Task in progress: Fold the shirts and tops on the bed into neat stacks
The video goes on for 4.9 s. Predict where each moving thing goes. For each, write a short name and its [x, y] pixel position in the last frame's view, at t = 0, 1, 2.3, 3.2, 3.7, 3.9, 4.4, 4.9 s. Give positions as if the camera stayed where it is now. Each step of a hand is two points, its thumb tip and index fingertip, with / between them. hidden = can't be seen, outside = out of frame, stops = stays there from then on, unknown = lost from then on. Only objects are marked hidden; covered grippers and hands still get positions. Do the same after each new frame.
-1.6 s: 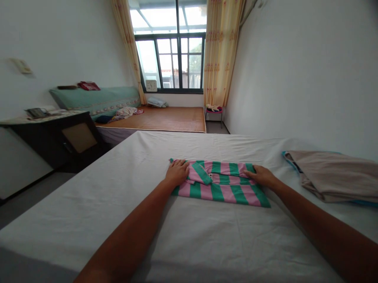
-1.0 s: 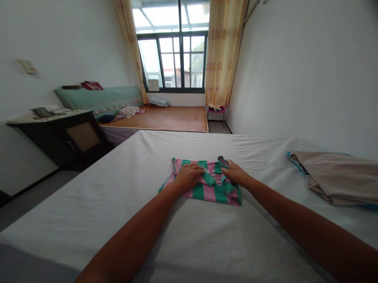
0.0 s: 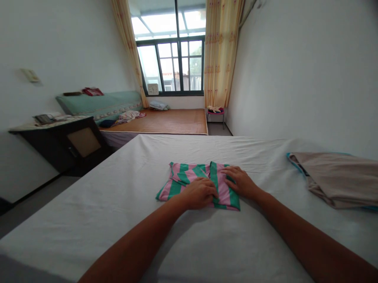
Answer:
green and pink striped shirt: [201, 184] [201, 184] [179, 186] [183, 179] [183, 183] stops
left hand: [212, 198]/[217, 201] [207, 192]/[213, 195] [175, 168]/[174, 161] [202, 185]/[204, 177] [197, 178]/[201, 174] [182, 171]/[184, 166] [179, 169]/[181, 165] [181, 169]/[182, 164]
right hand: [225, 181]/[220, 173] [226, 180]/[234, 186] [175, 167]/[177, 163] [194, 158]/[194, 164] [193, 159]/[193, 161] [188, 175]/[184, 171] [194, 175]/[197, 162] [191, 171]/[199, 159]

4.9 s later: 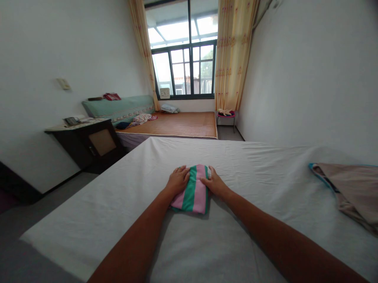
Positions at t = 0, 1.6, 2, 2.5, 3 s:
green and pink striped shirt: [193, 189] [216, 188] [216, 187] [243, 190] [338, 150]
left hand: [190, 174]/[191, 169] [207, 190]/[208, 178] [207, 190]/[207, 176] [205, 188]/[207, 179] [205, 185]/[207, 177]

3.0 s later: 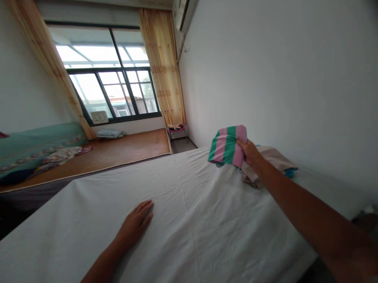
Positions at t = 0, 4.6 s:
green and pink striped shirt: [227, 146] [200, 182]
beige top: [270, 162] [209, 178]
turquoise shirt: [291, 171] [219, 172]
left hand: [151, 215]/[154, 204] [199, 176]/[200, 176]
right hand: [235, 142]/[235, 139] [223, 167]/[220, 158]

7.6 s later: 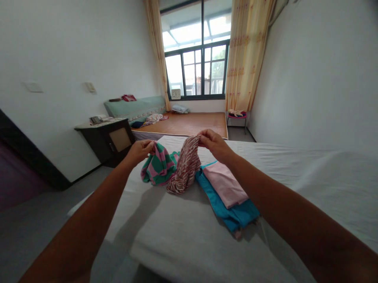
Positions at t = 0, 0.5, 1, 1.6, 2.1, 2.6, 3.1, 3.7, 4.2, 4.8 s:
green and pink striped shirt: [158, 166] [150, 167] [150, 167] [150, 167] [150, 167] hidden hidden hidden hidden hidden
beige top: [239, 233] [239, 233] [239, 233] [239, 233] [239, 233] [239, 233] [239, 233] [239, 233] [236, 195] [258, 160]
turquoise shirt: [233, 212] [233, 212] [233, 212] [240, 192] [240, 194] [227, 155] [215, 171] [219, 174] [171, 159] [140, 168]
light pink top: [225, 184] [230, 184] [189, 124] [181, 162] stops
maroon and white patterned top: [185, 165] [174, 191] stops
left hand: [156, 144]/[157, 145] [179, 152]/[181, 150] [221, 201]/[225, 201] [225, 187]/[222, 184] [221, 178]/[222, 177] [198, 132]/[198, 130] [188, 135]/[187, 134] [204, 140]/[202, 140] [172, 156]/[166, 141] [235, 174]/[230, 165]
right hand: [201, 138]/[199, 139] [232, 179]/[229, 178] [201, 115]/[198, 114] [237, 162]/[235, 163] [256, 179]/[253, 178] [242, 123]/[240, 120] [230, 128]/[229, 124] [220, 138]/[216, 131] [247, 185]/[245, 184] [244, 116]/[242, 116]

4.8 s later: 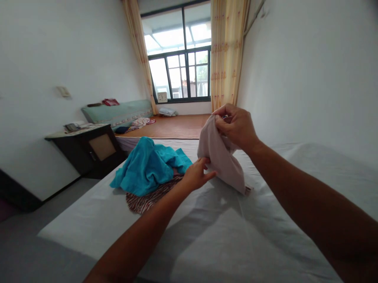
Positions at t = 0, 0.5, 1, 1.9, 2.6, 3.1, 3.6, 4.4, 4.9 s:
beige top: [220, 154] [219, 153] [184, 153] [155, 159] [152, 163] stops
maroon and white patterned top: [149, 199] [149, 199] [149, 199] [149, 199] [149, 199] [184, 196] [264, 179] [230, 178] [236, 174]
left hand: [216, 170]/[212, 163] [194, 142]/[195, 143] [149, 111]/[148, 109] [146, 160]/[152, 151] [146, 171]/[146, 165] [181, 191]/[179, 194] [224, 184]/[227, 183] [184, 156]/[186, 156] [208, 177]/[214, 174]
right hand: [216, 118]/[214, 118] [239, 115]/[238, 115] [220, 138]/[217, 134] [209, 179]/[204, 180] [211, 181]/[206, 182] [208, 182]/[205, 188] [259, 159]/[255, 161] [267, 165]/[262, 169] [256, 166]/[250, 162]

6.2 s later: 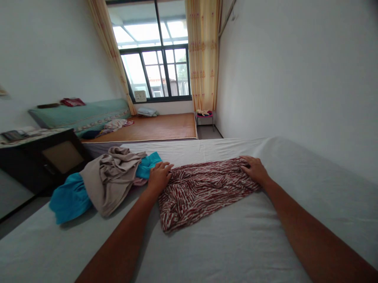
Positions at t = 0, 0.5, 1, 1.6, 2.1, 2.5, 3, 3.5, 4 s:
maroon and white patterned top: [207, 191] [206, 188] [206, 178] [208, 183] [213, 193] [211, 200] [210, 200] [216, 198] [218, 197]
left hand: [170, 174]/[174, 166] [167, 165]/[168, 166] [176, 142]/[173, 137] [180, 199]/[191, 188] [167, 250]/[178, 246] [176, 182]/[175, 174] [166, 177]/[171, 168] [152, 173]/[154, 166] [180, 198]/[184, 189]
right hand: [244, 166]/[240, 158] [251, 153]/[248, 153] [233, 135]/[235, 128] [255, 166]/[253, 166] [279, 179]/[280, 189] [254, 169]/[255, 170] [249, 166]/[248, 165] [267, 173]/[265, 172] [265, 170]/[264, 170]

